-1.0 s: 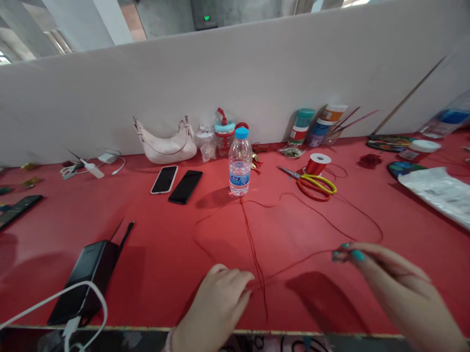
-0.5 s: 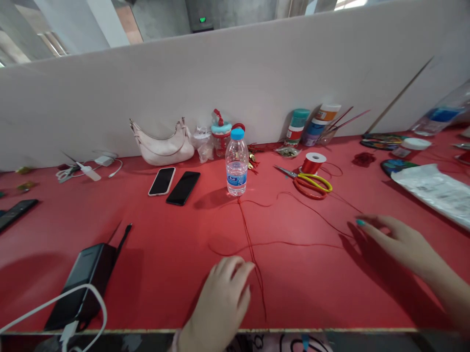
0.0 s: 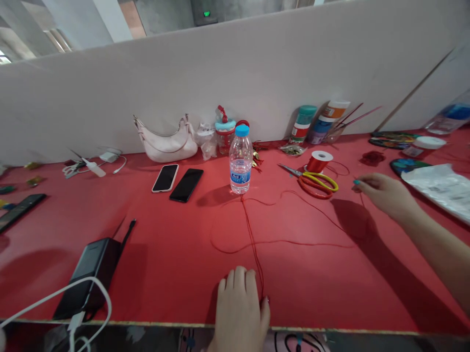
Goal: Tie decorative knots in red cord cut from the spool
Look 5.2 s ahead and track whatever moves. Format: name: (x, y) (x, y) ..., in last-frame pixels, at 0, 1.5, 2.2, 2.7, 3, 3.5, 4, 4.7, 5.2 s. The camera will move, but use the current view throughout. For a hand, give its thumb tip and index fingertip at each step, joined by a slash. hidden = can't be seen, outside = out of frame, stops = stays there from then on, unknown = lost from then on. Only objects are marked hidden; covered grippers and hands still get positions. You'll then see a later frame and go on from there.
red cord: (253, 242) (249, 239) (251, 238) (249, 232) stops
left hand: (258, 296)/(256, 276) (250, 280)/(257, 283) (236, 241)/(241, 246) (211, 215)/(210, 213) (161, 209)/(160, 207) (215, 224)/(202, 209) (217, 223)/(208, 207) (237, 241)/(237, 242) (236, 241)/(237, 243)
right hand: (355, 184)/(353, 185) (271, 254)/(269, 259) (264, 248)/(265, 254) (268, 241)/(261, 226) (274, 228)/(277, 208) (283, 226)/(291, 208) (297, 217)/(296, 201) (276, 235)/(267, 222) (274, 228)/(269, 225)

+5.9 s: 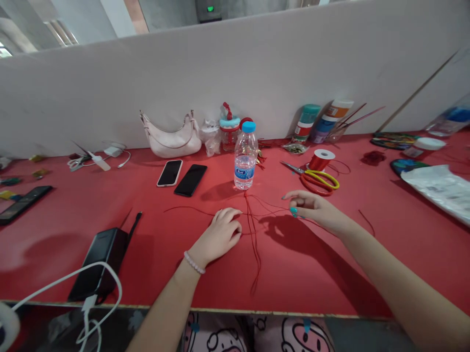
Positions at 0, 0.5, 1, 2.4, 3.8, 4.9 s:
red cord: (251, 221) (255, 211) (255, 228) (257, 240) (252, 233) (249, 225)
left hand: (238, 232)/(241, 236) (273, 232)/(279, 216) (284, 306)/(305, 310) (251, 288)/(255, 271) (238, 236)/(242, 230) (213, 228)/(209, 212)
right hand: (290, 208)/(283, 200) (289, 209)/(281, 203) (306, 197)/(301, 194) (296, 261)/(288, 262) (266, 239)/(264, 240) (286, 226)/(290, 210)

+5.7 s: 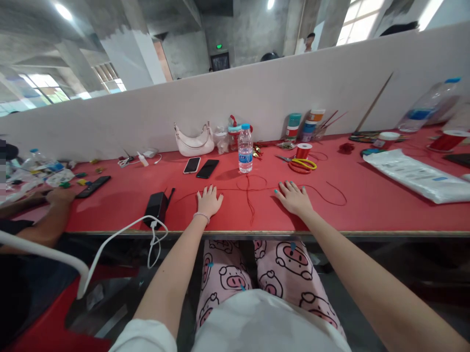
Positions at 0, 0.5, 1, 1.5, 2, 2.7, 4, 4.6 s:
red cord: (248, 191) (248, 186) (249, 186) (248, 184) (249, 185) (248, 183) stops
left hand: (221, 195)/(215, 187) (218, 193)/(206, 184) (220, 194)/(214, 186) (231, 191)/(225, 183) (253, 191)/(238, 179) (253, 192)/(242, 177) (249, 190)/(241, 180) (250, 191)/(236, 178)
right hand: (276, 191)/(280, 184) (279, 189)/(286, 181) (277, 190)/(279, 183) (270, 191)/(271, 181) (258, 189)/(256, 182) (256, 180)/(255, 181) (256, 184)/(252, 179) (261, 178)/(260, 174)

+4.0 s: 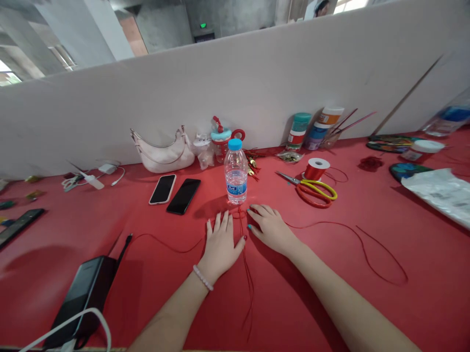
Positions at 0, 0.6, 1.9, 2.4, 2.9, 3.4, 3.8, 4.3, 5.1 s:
left hand: (242, 236)/(231, 214) (243, 236)/(223, 211) (246, 239)/(225, 210) (241, 234)/(228, 211) (244, 240)/(228, 210) (223, 224)/(219, 212) (209, 221)/(209, 220) (203, 219)/(207, 216) (246, 249)/(251, 229)
right hand: (252, 224)/(246, 212) (258, 215)/(256, 205) (251, 221)/(252, 209) (246, 227)/(243, 210) (246, 228)/(244, 211) (243, 230)/(243, 212) unknown

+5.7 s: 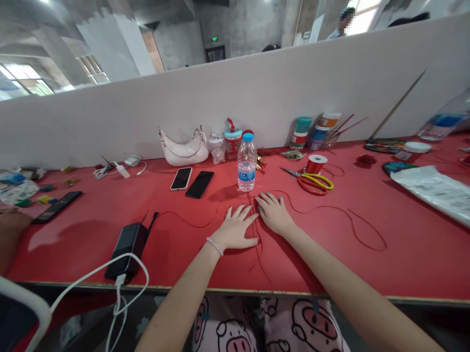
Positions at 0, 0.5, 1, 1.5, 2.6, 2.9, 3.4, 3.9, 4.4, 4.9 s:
red cord: (251, 204) (251, 207) (251, 205) (249, 206) (252, 222) (256, 229) stops
left hand: (259, 242)/(258, 215) (261, 273)/(263, 237) (234, 246)/(235, 229) (179, 231)/(180, 221) (189, 213)/(190, 212) (201, 218)/(203, 206) (197, 245)/(204, 240) (214, 252)/(219, 244) (220, 247)/(225, 243) (242, 241)/(242, 238)
right hand: (262, 207)/(256, 198) (335, 215)/(338, 204) (372, 227)/(375, 225) (327, 214)/(321, 214) (261, 249)/(264, 247) (260, 251)/(265, 248) (265, 249)/(267, 249) (268, 247)/(270, 246) (278, 254)/(273, 250) (273, 248)/(269, 249)

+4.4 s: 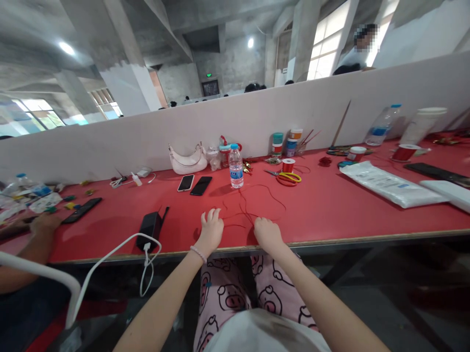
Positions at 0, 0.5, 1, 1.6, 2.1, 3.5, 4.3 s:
left hand: (219, 224)/(223, 224) (235, 219)/(236, 218) (235, 217)/(238, 211) (213, 218)/(216, 216) (210, 217)/(213, 217) (203, 208)/(200, 201) (215, 214)/(207, 204)
right hand: (261, 225)/(258, 225) (257, 221)/(256, 224) (260, 208)/(254, 205) (266, 205)/(263, 207) (271, 206)/(269, 208) unknown

